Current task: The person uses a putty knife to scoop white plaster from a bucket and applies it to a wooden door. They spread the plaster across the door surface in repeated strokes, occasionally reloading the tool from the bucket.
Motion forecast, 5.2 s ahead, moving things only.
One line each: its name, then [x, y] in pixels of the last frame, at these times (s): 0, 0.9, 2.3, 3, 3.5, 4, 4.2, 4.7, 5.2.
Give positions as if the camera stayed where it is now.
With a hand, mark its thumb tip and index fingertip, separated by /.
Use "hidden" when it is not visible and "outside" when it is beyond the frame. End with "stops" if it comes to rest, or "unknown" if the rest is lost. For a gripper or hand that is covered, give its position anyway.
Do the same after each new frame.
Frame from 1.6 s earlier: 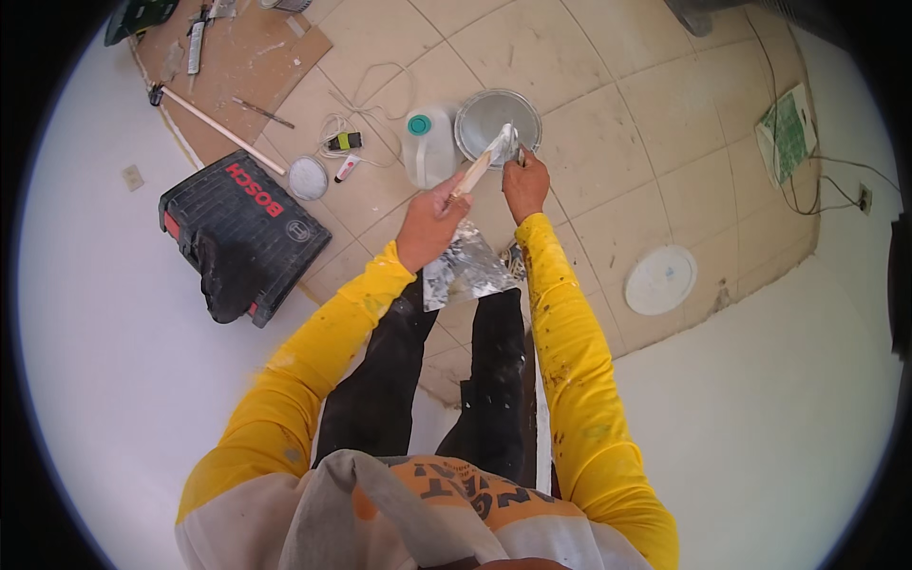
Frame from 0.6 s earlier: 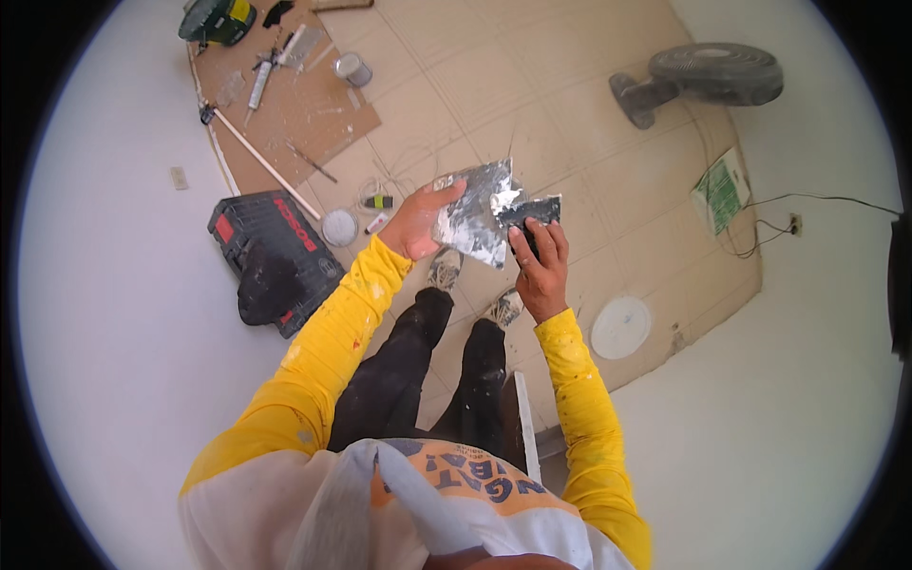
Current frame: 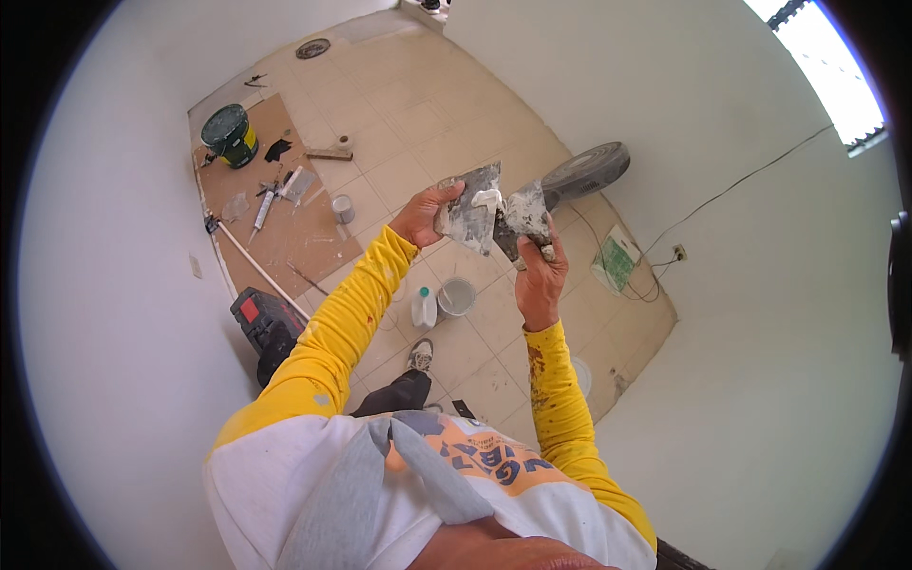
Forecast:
wide metal putty blade: [472, 208] [399, 373] [431, 432] [544, 492] [601, 557] [642, 561] [652, 565] outside outside
smaller dark putty blade: [524, 221] [522, 429] [516, 458] [521, 517] outside outside outside outside outside
partly plastered wooden door: [681, 557] [681, 557] [681, 557] [681, 557] [681, 557] [681, 557] [681, 557] [681, 557] outside
left hand: [463, 182]/[481, 184] [397, 334]/[423, 333] [435, 377]/[465, 390] [559, 446]/[570, 465] [622, 529]/[620, 544] [637, 543]/[663, 549] [658, 533]/[673, 569] outside outside
right hand: [516, 248]/[526, 221] [542, 440]/[533, 418] [526, 474]/[524, 455] [513, 532]/[521, 511] outside outside outside outside outside

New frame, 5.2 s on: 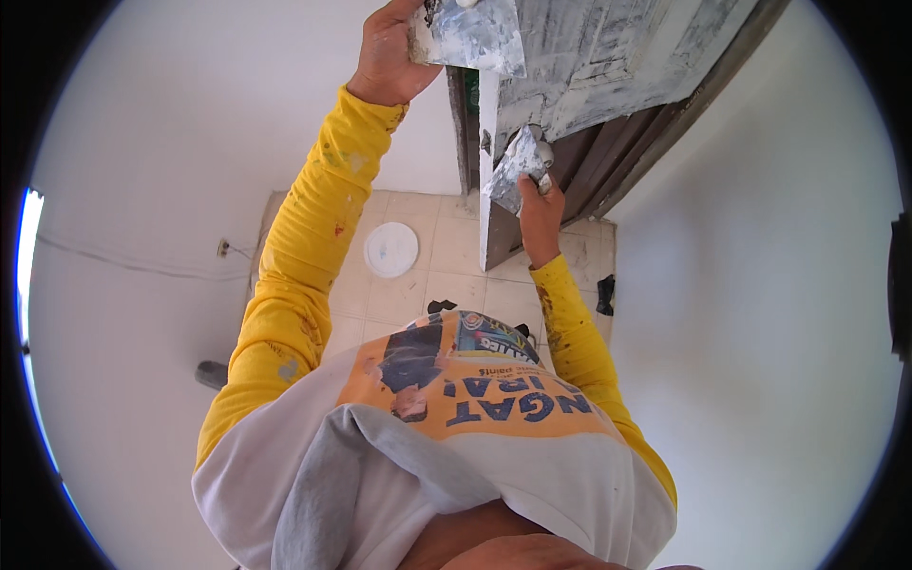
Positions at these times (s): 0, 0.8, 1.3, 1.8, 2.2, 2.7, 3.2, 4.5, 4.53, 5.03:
wide metal putty blade: [472, 33] [457, 37] [458, 37] [458, 39] [458, 37] [454, 32] [457, 34] [458, 33] [458, 32] [451, 29]
smaller dark putty blade: [519, 167] [484, 170] [490, 176] [494, 188] [479, 173] [514, 159] [525, 158] [523, 142] [517, 138] [537, 144]
partly plastered wooden door: [598, 85] [575, 101] [574, 104] [574, 106] [574, 104] [574, 95] stops
right hand: [522, 178]/[521, 166] [483, 183]/[496, 163] [484, 190]/[499, 169] [485, 202]/[501, 177] [470, 189]/[490, 159] [509, 169]/[532, 151] [541, 158]/[544, 144] [535, 138]/[534, 128] [532, 136]/[532, 125] [561, 143]/[556, 136]

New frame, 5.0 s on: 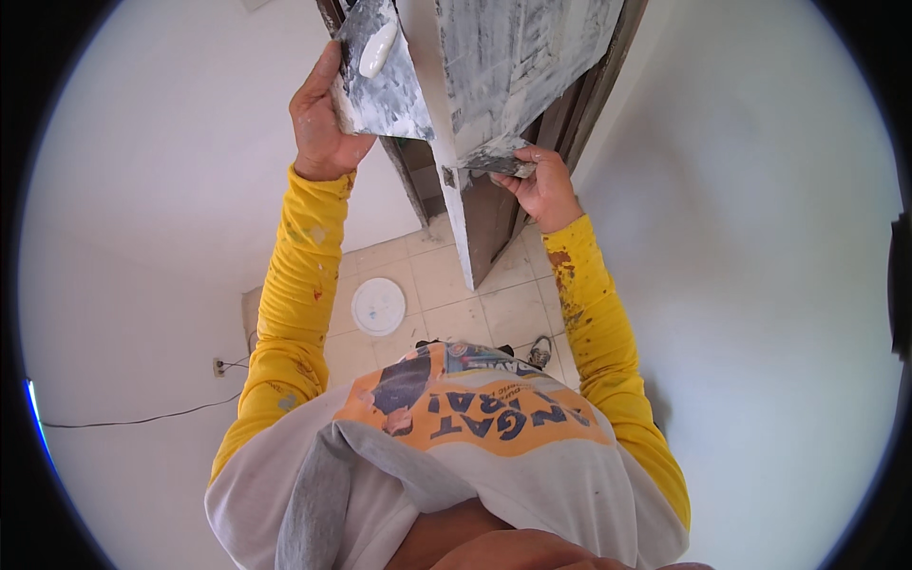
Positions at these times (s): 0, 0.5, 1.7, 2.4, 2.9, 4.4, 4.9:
smaller dark putty blade: [497, 160] [524, 144] [504, 154] [514, 141] [478, 144] [520, 86] [520, 107]
partly plastered wooden door: [517, 93] [521, 86] [564, 70] [559, 57] [557, 62] [562, 71] [555, 65]
left hand: [326, 49]/[374, 29] [330, 51]/[376, 32] [315, 65]/[358, 36] [315, 60]/[353, 35] [320, 60]/[357, 36] stops
right hand: [520, 150]/[511, 145] [550, 134]/[539, 130] [521, 150]/[501, 147] [535, 138]/[513, 141] [489, 132]/[473, 128] [524, 79]/[513, 82] [530, 92]/[516, 93]

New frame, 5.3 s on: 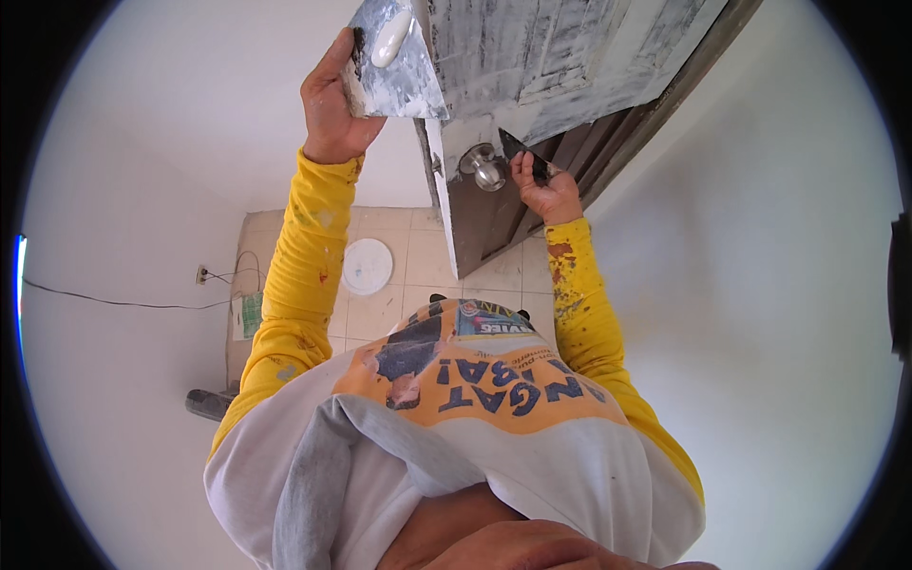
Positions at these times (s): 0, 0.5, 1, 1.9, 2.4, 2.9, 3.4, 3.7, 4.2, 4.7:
wide metal putty blade: [395, 64] [391, 67] [387, 65] [401, 86] outside outside outside outside outside outside
smaller dark putty blade: [523, 155] [494, 130] [455, 148] [484, 112] [461, 147] [469, 112] [500, 105] [510, 101] [453, 143] [521, 98]
partly plastered wooden door: [559, 88] [561, 80] [552, 84] [570, 36] [564, 36] [562, 63] [525, 79] [522, 82] [522, 88] [533, 84]
left hand: [342, 38]/[378, 20] [329, 42]/[381, 18] [332, 40]/[381, 21] [376, 54]/[412, 65] outside unknown
right hand: [538, 162]/[522, 153] [517, 116]/[507, 110] [442, 163]/[481, 126] [512, 154]/[473, 92] [472, 161]/[475, 123] [466, 128]/[481, 92] [488, 128]/[508, 96] [499, 124]/[519, 95] [442, 159]/[460, 123] [508, 118]/[526, 90]

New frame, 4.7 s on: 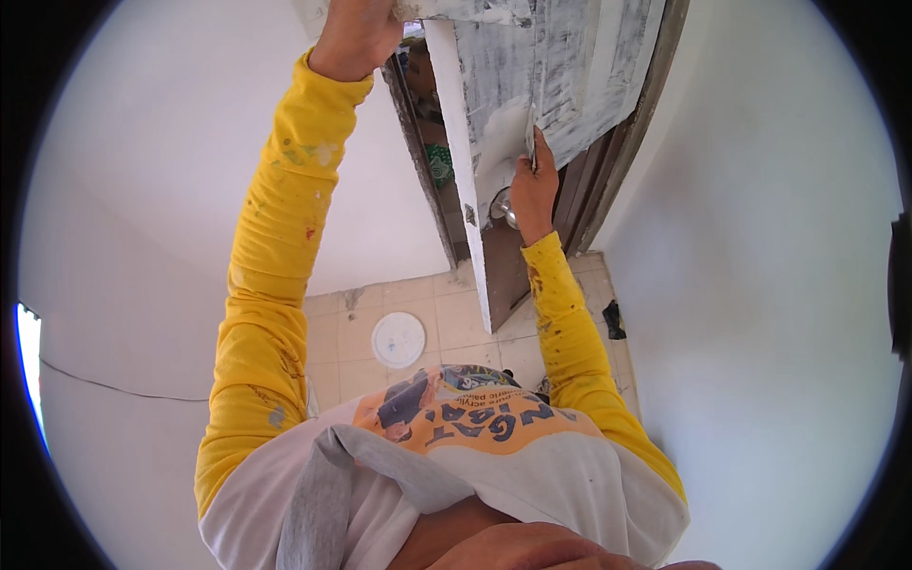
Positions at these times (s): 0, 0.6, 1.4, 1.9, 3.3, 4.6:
smaller dark putty blade: [532, 140] [537, 148] [481, 203] [483, 201] [541, 107] [536, 86]
partly plastered wooden door: [556, 121] [552, 116] [547, 119] [546, 121] [548, 96] [560, 105]
right hand: [525, 159]/[534, 131] [530, 165]/[536, 137] [480, 217]/[489, 183] [482, 213]/[491, 181] [532, 129]/[541, 100] [524, 111]/[536, 76]

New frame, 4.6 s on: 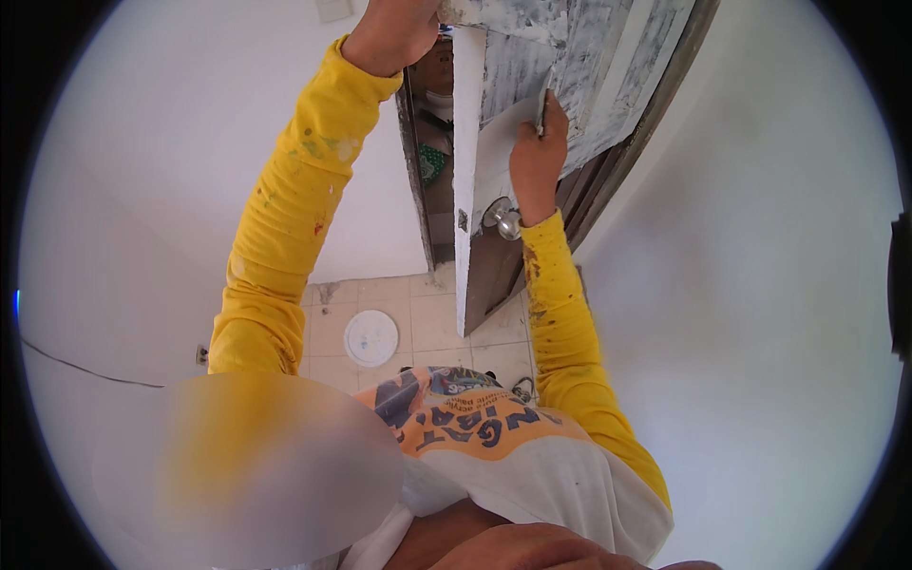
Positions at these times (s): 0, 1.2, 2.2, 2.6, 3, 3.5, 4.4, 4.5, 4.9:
wide metal putty blade: [509, 19] [494, 5] [413, 42] [418, 60] [392, 66] [403, 68] [396, 71] [396, 74] [391, 80]
smaller dark putty blade: [546, 103] [537, 92] [544, 96] [513, 92] [552, 118] [536, 69] [543, 101] [539, 73] [515, 132]
partly plastered wooden door: [576, 128] [580, 123] [582, 119] [581, 118] [583, 106] [581, 109] [590, 101] [585, 104] [577, 102]
left hand: outside outside [351, 21]/[391, 7] [378, 28]/[416, 23] [358, 33]/[420, 22] [368, 28]/[428, 21] [361, 30]/[420, 19] stops
right hand: [531, 125]/[547, 92] [527, 114]/[544, 80] [537, 120]/[551, 87] [503, 124]/[517, 82] [545, 129]/[562, 96] [511, 98]/[535, 60] [533, 93]/[539, 66] [524, 88]/[543, 58] [512, 153]/[520, 105]

